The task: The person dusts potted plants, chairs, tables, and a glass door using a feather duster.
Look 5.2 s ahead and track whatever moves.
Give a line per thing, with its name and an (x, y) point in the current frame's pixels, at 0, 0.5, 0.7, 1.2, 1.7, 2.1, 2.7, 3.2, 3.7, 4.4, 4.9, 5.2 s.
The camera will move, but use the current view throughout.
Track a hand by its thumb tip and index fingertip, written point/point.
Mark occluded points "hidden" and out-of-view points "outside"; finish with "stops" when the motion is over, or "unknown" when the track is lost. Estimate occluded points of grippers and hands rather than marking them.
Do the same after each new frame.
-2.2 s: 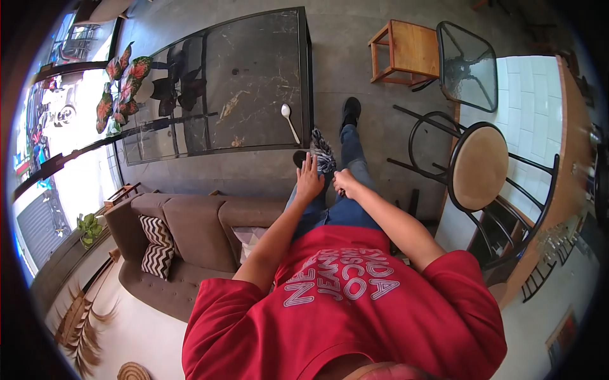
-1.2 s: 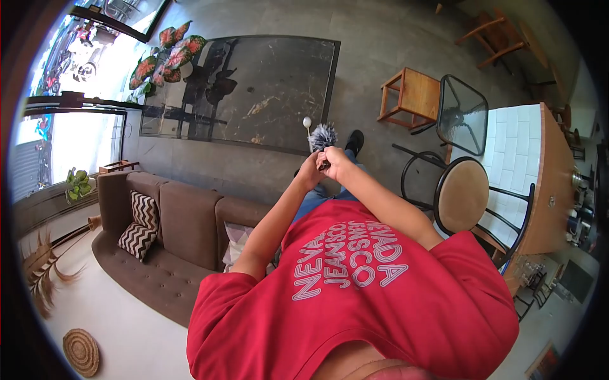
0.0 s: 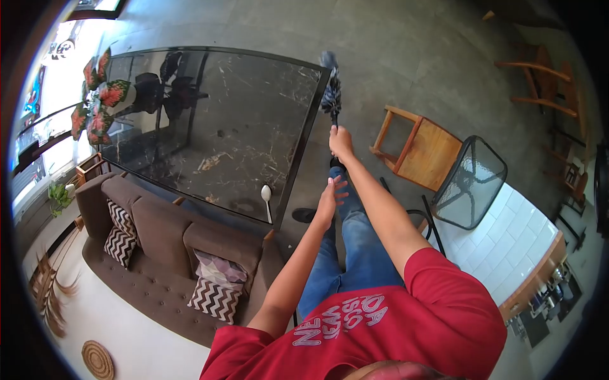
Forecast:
grey and white feather duster: (333, 98) (324, 120) (318, 141) (294, 230) (277, 248) (277, 262) (309, 221) (328, 160) (351, 107) (355, 120) (336, 183) (322, 217)
left hand: (330, 179)/(340, 178) (312, 211)/(321, 209) (303, 225)/(312, 221) (285, 264)/(294, 258) (277, 267)/(288, 262) (276, 262)/(283, 256) (290, 189)/(280, 179) unknown
right hand: (333, 126)/(332, 135) (323, 143)/(322, 153) (316, 163)/(317, 172) (301, 236)/(301, 244) (284, 255)/(278, 261) (288, 277)/(284, 282) (333, 231)/(339, 231) (353, 170)/(359, 170) (374, 127)/(379, 130) (386, 148)/(393, 151) (366, 201)/(375, 201) (352, 228)/(362, 225)

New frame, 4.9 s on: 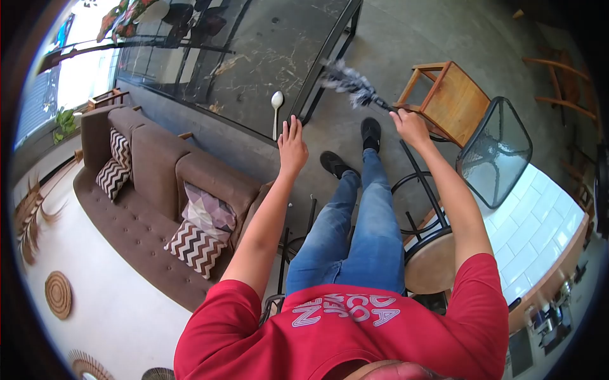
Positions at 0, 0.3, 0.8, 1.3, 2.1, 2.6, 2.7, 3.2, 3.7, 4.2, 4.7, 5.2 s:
grey and white feather duster: (359, 89) (336, 132) (323, 161) (331, 135) (349, 104) (352, 100) (355, 94) (373, 68) (386, 58) (379, 43) (373, 61) (328, 153)
left hand: (301, 138)/(297, 119) (294, 145)/(295, 122) (289, 145)/(294, 121) (288, 139)/(294, 120) (298, 148)/(302, 124) (305, 131)/(300, 106) (305, 119)/(300, 94) (302, 104)/(302, 85) (302, 104)/(302, 85) (302, 104)/(301, 85) (304, 105)/(300, 86) (311, 132)/(295, 114)
right hand: (391, 114)/(401, 120) (371, 149)/(382, 152) (347, 177)/(357, 183) (356, 150)/(364, 153) (370, 130)/(377, 133) (377, 118)/(383, 122) (380, 114)/(385, 118) (396, 92)/(403, 97) (404, 79)/(410, 85) (399, 68)/(406, 78) (396, 93)/(405, 103) (354, 171)/(363, 175)

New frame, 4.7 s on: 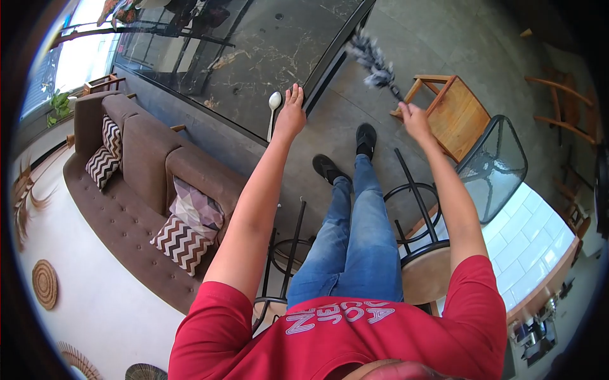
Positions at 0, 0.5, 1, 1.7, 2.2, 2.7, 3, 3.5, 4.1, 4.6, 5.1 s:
grey and white feather duster: (378, 69) (323, 160) (320, 153) (331, 173) (280, 221) (237, 181) (179, 146) (161, 130) (119, 107) (99, 84) (107, 71)
left hand: (302, 109)/(300, 88) (308, 137)/(293, 118) (303, 152)/(290, 133) (302, 204)/(289, 184) (274, 242)/(268, 226) (236, 243)/(241, 230) (202, 214)/(209, 205) (145, 187)/(153, 179) (108, 152)/(116, 146) (99, 121)/(106, 118) (118, 100)/(127, 97)
right hand: (399, 105)/(407, 115) (348, 180)/(357, 185) (344, 171)/(352, 175) (351, 188)/(362, 188) (305, 229)/(319, 237) (254, 181)/(263, 189) (203, 152)/(215, 150) (167, 121)/(173, 118) (120, 105)/(127, 96) (105, 86)/(111, 86) (114, 80)/(120, 79)

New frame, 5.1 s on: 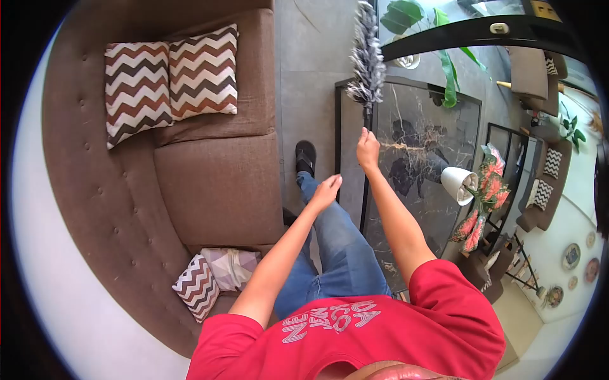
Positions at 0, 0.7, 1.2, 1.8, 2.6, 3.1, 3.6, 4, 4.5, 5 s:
grey and white feather duster: (367, 71) (339, 109) (338, 158) (338, 186) (335, 264) (334, 289) (342, 310) (343, 324) (340, 331) (343, 329)
left hand: (341, 178)/(338, 175) (330, 169)/(328, 167) (324, 216)/(321, 208) (314, 261)/(310, 252) (309, 292)/(305, 284) outside outside (347, 359)/(353, 352) (329, 332)/(329, 328) (336, 343)/(335, 338)
right hand: (364, 128)/(363, 138) (344, 135)/(345, 144) (343, 182)/(345, 190) (340, 207)/(342, 212) (336, 280)/(337, 282) (336, 303)/(337, 304) (344, 328)/(344, 330) (341, 340)/(336, 343) (332, 340)/(327, 343) (337, 334)/(332, 338)

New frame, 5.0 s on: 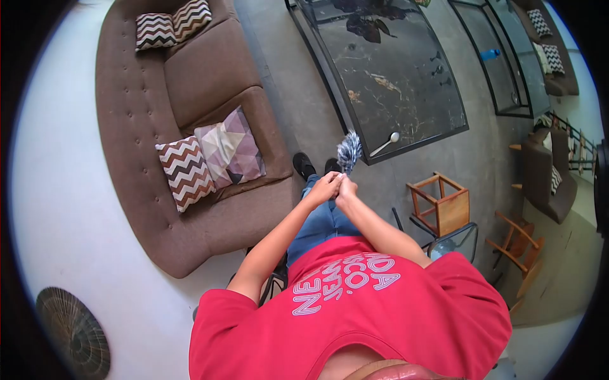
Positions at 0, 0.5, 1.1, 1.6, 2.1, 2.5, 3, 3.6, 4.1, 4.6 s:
grey and white feather duster: (348, 156) (333, 120) (312, 84) (305, 63) (282, 14) outside outside outside (271, 7) (279, 8)
left hand: (340, 174)/(342, 176) (333, 142)/(333, 140) (289, 85)/(295, 90) (270, 54)/(278, 61) (254, 13)/(265, 19) outside/(249, 1) (218, 4)/(236, 5) (224, 9)/(238, 11) (230, 8)/(244, 10) (244, 21)/(261, 25)
right hand: (344, 173)/(337, 179) (327, 143)/(322, 150) (302, 93)/(300, 98) (297, 64)/(294, 74) (280, 22)/(273, 29) outside outside (252, 7)/(247, 12) (266, 19)/(269, 23) (283, 20)/(287, 23)

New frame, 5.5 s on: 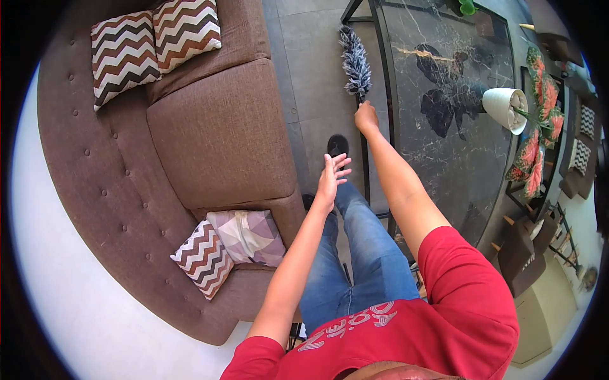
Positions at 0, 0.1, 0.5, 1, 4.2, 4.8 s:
grey and white feather duster: (357, 71) (358, 75) (360, 103) (364, 153) hidden hidden
left hand: (326, 155)/(345, 156) (326, 162)/(345, 162) (328, 196)/(344, 194) (342, 233)/(354, 229) (381, 328)/(379, 322) (397, 303)/(390, 289)
right hand: (361, 104)/(365, 106) (362, 109)/(366, 112) (364, 138)/(368, 138) (366, 182)/(369, 182) unknown

